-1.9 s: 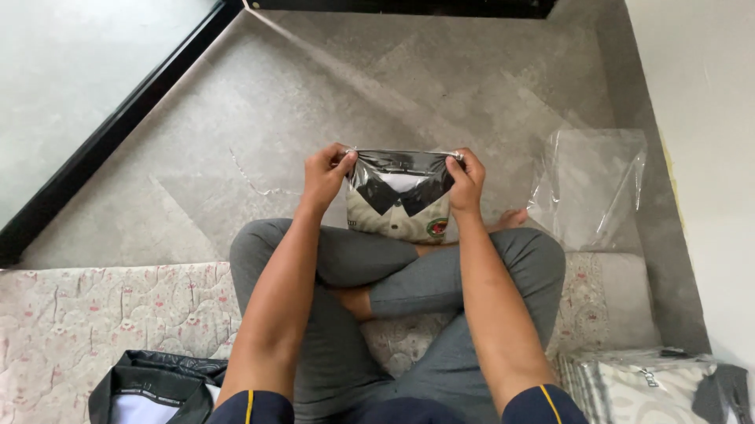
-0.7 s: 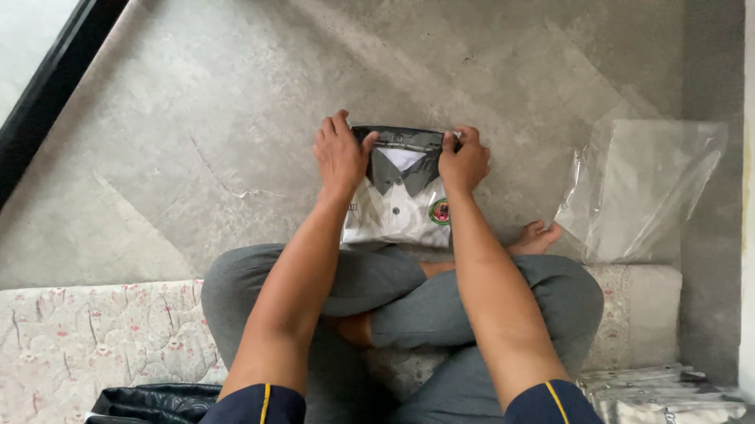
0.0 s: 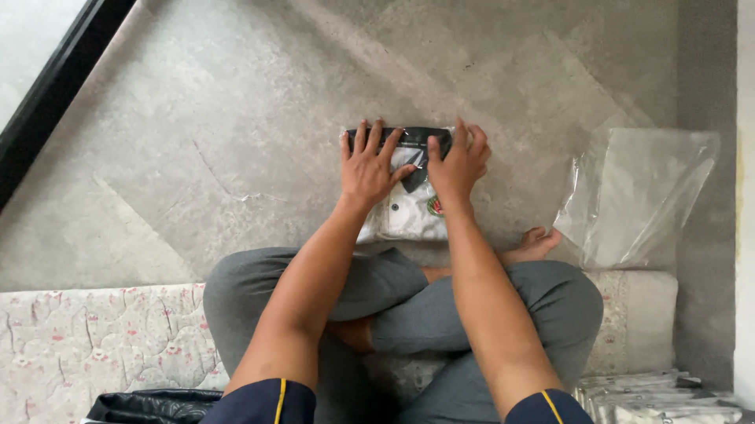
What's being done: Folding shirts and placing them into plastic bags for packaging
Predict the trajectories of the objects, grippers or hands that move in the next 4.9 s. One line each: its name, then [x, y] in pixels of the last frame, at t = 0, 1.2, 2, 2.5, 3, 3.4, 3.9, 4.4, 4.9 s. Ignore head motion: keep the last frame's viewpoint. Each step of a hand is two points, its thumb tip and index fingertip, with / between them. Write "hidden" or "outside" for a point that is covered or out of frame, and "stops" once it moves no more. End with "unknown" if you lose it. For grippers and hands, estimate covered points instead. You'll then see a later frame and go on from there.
cream polo shirt in a clear bag: [403, 186] [386, 172] [389, 175] [388, 195] [386, 193] [386, 195] [393, 200] [395, 202] [405, 206]
left hand: [414, 166]/[399, 130] [398, 154]/[378, 120] [398, 155]/[378, 122] [402, 173]/[383, 140] [360, 153]/[341, 140] [356, 156]/[338, 145] [354, 163]/[344, 151] [351, 156]/[342, 156] [363, 160]/[355, 153]
right hand: [431, 142]/[459, 122] [376, 178]/[407, 145] [371, 211]/[403, 149] [370, 227]/[403, 170] [407, 157]/[414, 122] [412, 143]/[416, 129] [423, 147]/[429, 137] [434, 156]/[445, 144] [465, 162]/[469, 163]

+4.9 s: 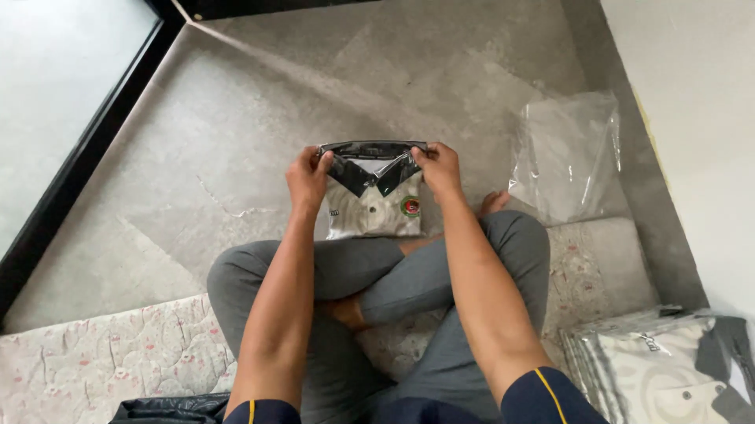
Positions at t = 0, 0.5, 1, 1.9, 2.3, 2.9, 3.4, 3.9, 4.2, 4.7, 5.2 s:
cream polo shirt in a clear bag: [373, 191] [429, 157] [568, 202] [680, 393] [663, 389] [682, 393] [694, 392] [695, 395] [707, 401] stops
clear plastic bag: [566, 157] [566, 157] [566, 157] [566, 157] [566, 157] [566, 157] [566, 157] [566, 157] [566, 157] [607, 274] [602, 157]
left hand: [329, 154]/[323, 152] [380, 135]/[376, 138] [564, 151]/[557, 163] outside/[743, 337] [664, 366]/[668, 344] [669, 372]/[691, 349] [691, 400]/[662, 351] [689, 402]/[664, 359] [695, 394]/[667, 343] [683, 283]/[651, 252] [605, 184]/[597, 166]
right hand: [415, 148]/[420, 150] [498, 131]/[502, 135] [685, 227]/[671, 237] outside outside outside outside/[729, 415] outside/[728, 420] outside [663, 324]/[710, 312] [571, 204]/[599, 183]

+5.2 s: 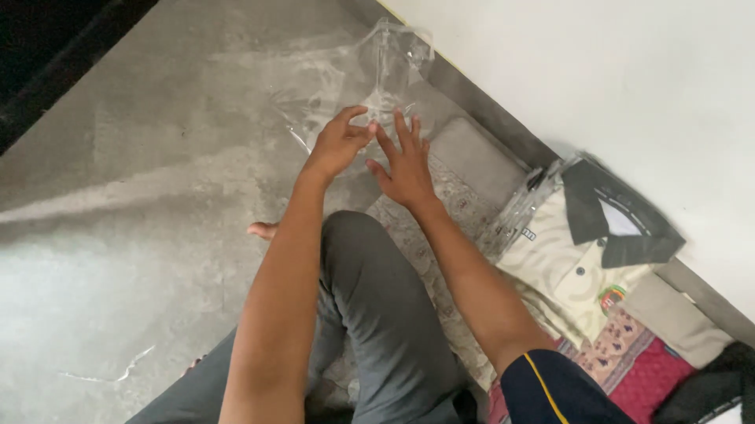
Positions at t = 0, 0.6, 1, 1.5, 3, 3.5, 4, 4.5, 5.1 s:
folded cream polo shirt with black collar: hidden hidden hidden outside outside outside outside outside [91, 309]
clear plastic bag: [383, 82] [322, 96] [323, 101] [337, 97] stops
left hand: [376, 128]/[366, 110] [344, 174]/[334, 146] [323, 159]/[323, 144] [187, 374]/[165, 365] outside outside outside outside [59, 408]/outside
right hand: [368, 161]/[374, 127] [339, 155]/[339, 123] [334, 150]/[337, 119] [250, 302]/[212, 274] outside outside outside outside [80, 266]/[79, 258]

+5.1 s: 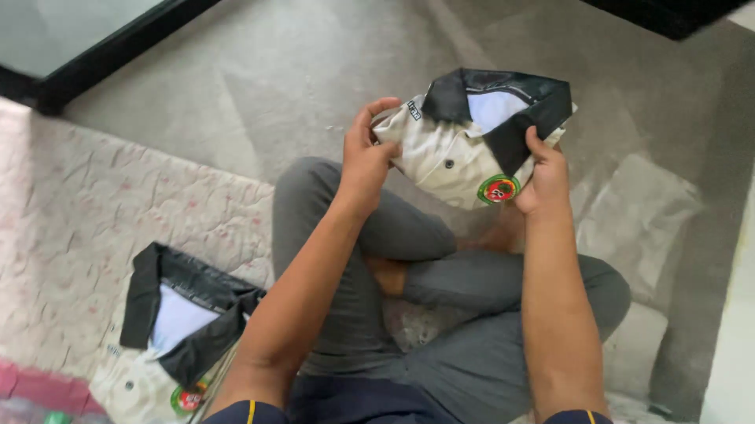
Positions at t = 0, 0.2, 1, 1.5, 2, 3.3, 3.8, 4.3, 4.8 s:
folded cream polo shirt with black collar: [474, 139] [497, 137] [469, 149] stops
clear plastic bag: [637, 224] [637, 224] [637, 224] [637, 224] [637, 224] [601, 140] [482, 130] [467, 135] [463, 147]
left hand: [396, 155]/[397, 102] [428, 142]/[432, 101] [416, 157]/[405, 155] [454, 196]/[457, 184] [536, 222]/[537, 213] [562, 133]/[514, 122] [405, 143]/[396, 104] [412, 150]/[413, 141] [414, 168]/[414, 168]
right hand: [528, 124]/[522, 116] [549, 128]/[544, 121] [500, 169]/[534, 152] [509, 164]/[542, 148] [629, 215]/[648, 195] [593, 211]/[586, 190] [511, 182]/[502, 170] [494, 192]/[506, 158] [521, 175]/[537, 152]

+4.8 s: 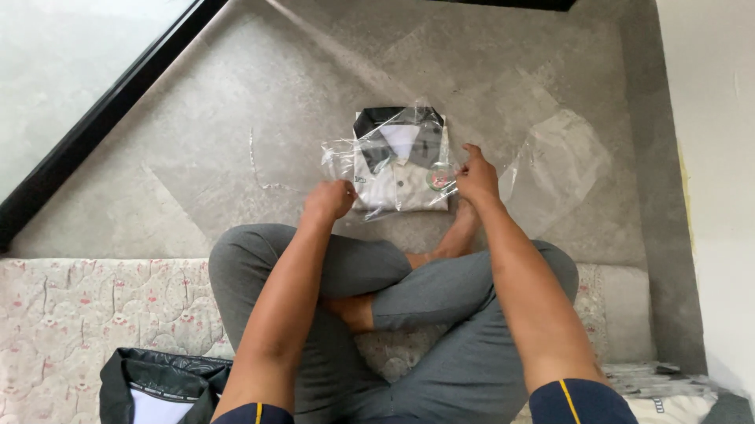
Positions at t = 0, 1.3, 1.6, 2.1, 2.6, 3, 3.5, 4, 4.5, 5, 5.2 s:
clear plastic bag: [392, 163] [402, 173] [400, 173] [410, 176] [402, 175] [398, 174] [402, 178] [398, 167] [383, 147] [365, 145] [367, 143]
left hand: [351, 195]/[353, 194] [333, 172]/[335, 169] [333, 159]/[335, 163] [366, 171]/[369, 163] [342, 153]/[344, 159] [347, 158]/[333, 162] [348, 174]/[338, 163] [340, 162]/[336, 165] [336, 167]/[335, 168] [322, 161]/[304, 159] [336, 159]/[326, 136]
right hand: [457, 173]/[465, 146] [469, 163]/[468, 145] [473, 165]/[473, 147] [447, 152]/[447, 131] [458, 137]/[461, 119] [426, 180]/[425, 158] [424, 188]/[423, 161] [419, 179]/[420, 171] [418, 197]/[417, 178] [417, 188]/[419, 168] [411, 191]/[413, 171]

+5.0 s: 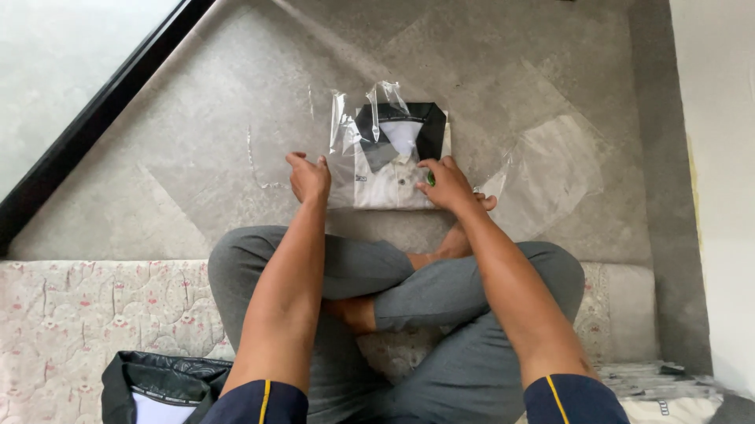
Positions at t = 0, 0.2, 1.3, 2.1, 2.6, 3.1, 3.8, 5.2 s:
folded cream polo shirt with black collar: [401, 155] [401, 155] [401, 157] [398, 165] [394, 160] [394, 159] [390, 171] [391, 175]
clear plastic bag: [363, 145] [365, 142] [276, 156] [255, 131] stops
left hand: [320, 160]/[302, 157] [334, 157]/[323, 134] [356, 185]/[331, 164] [342, 177]/[328, 155] [365, 197]/[362, 192] [384, 201]/[371, 191] [360, 183]/[335, 174] [392, 174]/[379, 172]
right hand: [418, 187]/[419, 166] [411, 191]/[413, 169] [422, 188]/[417, 161] [415, 185]/[426, 163] [405, 185]/[422, 155] [410, 190]/[421, 158] [420, 179]/[441, 166] [393, 179]/[401, 169]

